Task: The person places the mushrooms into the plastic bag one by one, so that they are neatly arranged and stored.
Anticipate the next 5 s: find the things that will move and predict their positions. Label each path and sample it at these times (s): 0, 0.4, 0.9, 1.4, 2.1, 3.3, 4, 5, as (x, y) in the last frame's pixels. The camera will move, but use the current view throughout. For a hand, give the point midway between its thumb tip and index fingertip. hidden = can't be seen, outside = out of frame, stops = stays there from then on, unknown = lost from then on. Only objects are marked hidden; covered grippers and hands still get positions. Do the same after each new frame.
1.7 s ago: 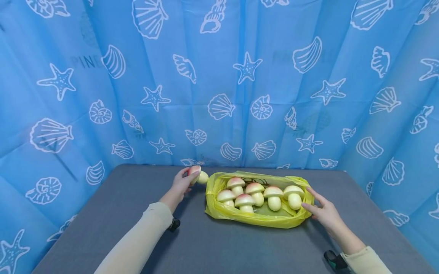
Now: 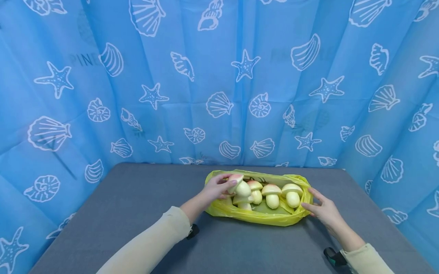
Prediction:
white mushroom with pinkish cap: (239, 185) (246, 186) (256, 190) (264, 195) (266, 208) stops
left hand: (240, 178) (248, 177) (259, 181) (268, 187) (270, 194) (269, 200) (275, 208) (270, 204)

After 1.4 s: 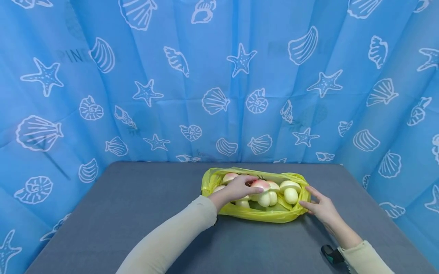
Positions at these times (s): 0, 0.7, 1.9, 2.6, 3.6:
white mushroom with pinkish cap: (261, 193) (264, 205) stops
left hand: (266, 185) (267, 191) (267, 197) (273, 205) (268, 202)

